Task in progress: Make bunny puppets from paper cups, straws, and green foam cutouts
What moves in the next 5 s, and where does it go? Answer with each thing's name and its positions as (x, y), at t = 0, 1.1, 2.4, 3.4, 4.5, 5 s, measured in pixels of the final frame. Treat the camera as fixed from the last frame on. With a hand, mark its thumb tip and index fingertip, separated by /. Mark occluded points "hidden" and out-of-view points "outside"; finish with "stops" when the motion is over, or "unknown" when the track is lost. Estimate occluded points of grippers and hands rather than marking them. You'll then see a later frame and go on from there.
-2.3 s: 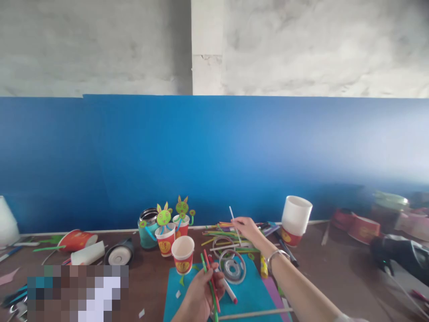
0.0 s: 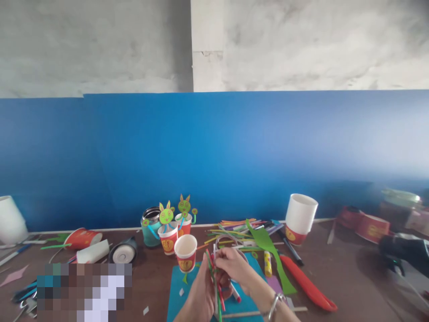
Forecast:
left hand: (213, 251)/(223, 264) (229, 274)/(228, 272) (224, 266)/(229, 270) (224, 265)/(231, 271) (218, 260)/(219, 268) (217, 257)/(218, 267)
right hand: (213, 264)/(216, 263) (214, 248)/(212, 247) (217, 249)/(213, 248) (213, 254)/(212, 251) (239, 266)/(234, 268) (238, 267)/(230, 264)

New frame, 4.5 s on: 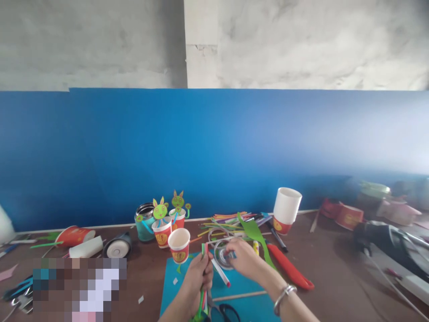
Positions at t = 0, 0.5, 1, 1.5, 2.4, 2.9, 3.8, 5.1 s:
bundle of green and red straws: (204, 279) (202, 277) (204, 264) (206, 266) (203, 258) (203, 260) (201, 259) (204, 263)
left hand: (210, 250)/(211, 259) (209, 248)/(210, 257) (212, 250)/(213, 262) (215, 257)/(213, 272) (216, 250)/(217, 246) (216, 252)/(214, 243) (214, 252)/(214, 247) (219, 258)/(220, 252)
right hand: (230, 256)/(225, 257) (229, 257)/(222, 254) (226, 256)/(221, 263) (235, 262)/(228, 262) (220, 246)/(218, 258) (219, 251)/(220, 262) (219, 254)/(218, 260) (223, 256)/(226, 266)

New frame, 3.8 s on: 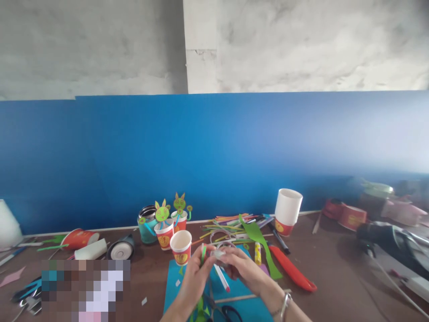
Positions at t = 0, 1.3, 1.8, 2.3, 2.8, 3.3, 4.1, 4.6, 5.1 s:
bundle of green and red straws: (203, 261) (206, 265) (205, 264) (205, 262) (207, 264) (211, 269) stops
clear tape roll: (219, 258) (221, 259) (221, 260) (221, 259) (221, 262) (223, 265) stops
left hand: (216, 254)/(215, 250) (220, 260)/(222, 254) (220, 258)/(221, 257) (219, 259)/(220, 250) (220, 260)/(220, 256) (224, 268)/(226, 260) stops
right hand: (221, 256)/(219, 262) (225, 258)/(228, 268) (228, 260)/(226, 266) (224, 254)/(223, 262) (226, 264)/(221, 268) (225, 265)/(223, 274) (223, 257)/(223, 272) (222, 260)/(223, 271) (224, 265)/(225, 276)

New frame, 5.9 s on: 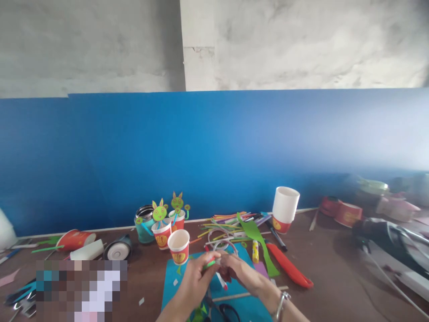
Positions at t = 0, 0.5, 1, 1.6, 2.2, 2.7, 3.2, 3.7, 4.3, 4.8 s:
bundle of green and red straws: (208, 267) (206, 265) (199, 259) (201, 259) (196, 258) (197, 258) (199, 261) (198, 259) (194, 258) (193, 256)
clear tape roll: (221, 263) (221, 262) (216, 250) (215, 249) (217, 250) (214, 250) (215, 251) (213, 250) (217, 253) (216, 254)
left hand: (218, 263)/(223, 255) (217, 261)/(221, 255) (211, 253)/(209, 252) (207, 251)/(208, 260) (207, 250)/(204, 242) (209, 249)/(208, 256) (207, 251)/(207, 262) (210, 252)/(209, 255) (203, 248)/(202, 242) (206, 248)/(206, 257)
right hand: (222, 260)/(222, 271) (221, 261)/(218, 273) (215, 256)/(211, 257) (216, 258)/(211, 257) (215, 253)/(216, 260) (214, 259)/(213, 258) (215, 259)/(214, 259) (214, 259)/(214, 259) (215, 258)/(211, 257) (215, 264)/(215, 265)

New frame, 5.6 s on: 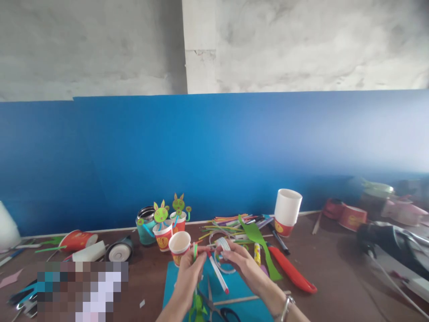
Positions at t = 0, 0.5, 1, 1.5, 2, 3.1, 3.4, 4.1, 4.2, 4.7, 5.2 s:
bundle of green and red straws: (196, 264) (197, 265) (198, 266) (206, 268) (203, 265) (202, 280) (202, 279) (199, 275) stops
left hand: (208, 249)/(210, 250) (209, 252)/(211, 254) (209, 260)/(204, 242) (211, 263)/(215, 259) (211, 260)/(206, 245) (217, 257)/(216, 258) (212, 254)/(211, 262) (211, 254)/(207, 258) (211, 253)/(209, 255) (203, 246)/(205, 265) (206, 248)/(201, 269)
right hand: (223, 250)/(217, 247) (217, 251)/(217, 253) (219, 252)/(219, 260) (217, 255)/(215, 255) (220, 250)/(218, 250) (216, 257)/(214, 258) (213, 260)/(211, 263) unknown

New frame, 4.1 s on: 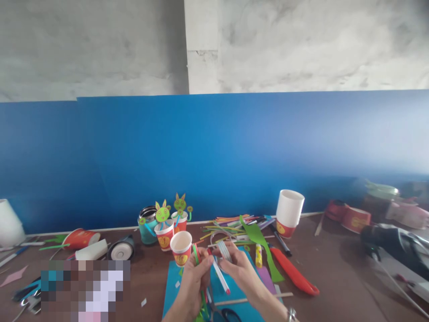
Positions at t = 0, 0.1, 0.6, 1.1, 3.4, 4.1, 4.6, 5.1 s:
bundle of green and red straws: (200, 276) (201, 276) (200, 277) (198, 275) (199, 259) (196, 259) (207, 265) (204, 266)
clear tape roll: (223, 255) (223, 255) (224, 255) (223, 253) (222, 255) (227, 258) (222, 261) (220, 267)
left hand: (212, 254)/(208, 259) (212, 254)/(210, 255) (205, 246)/(206, 266) (207, 248)/(202, 269) (212, 253)/(212, 245) (208, 252)/(208, 246) (213, 268)/(218, 252) (218, 264)/(218, 265)

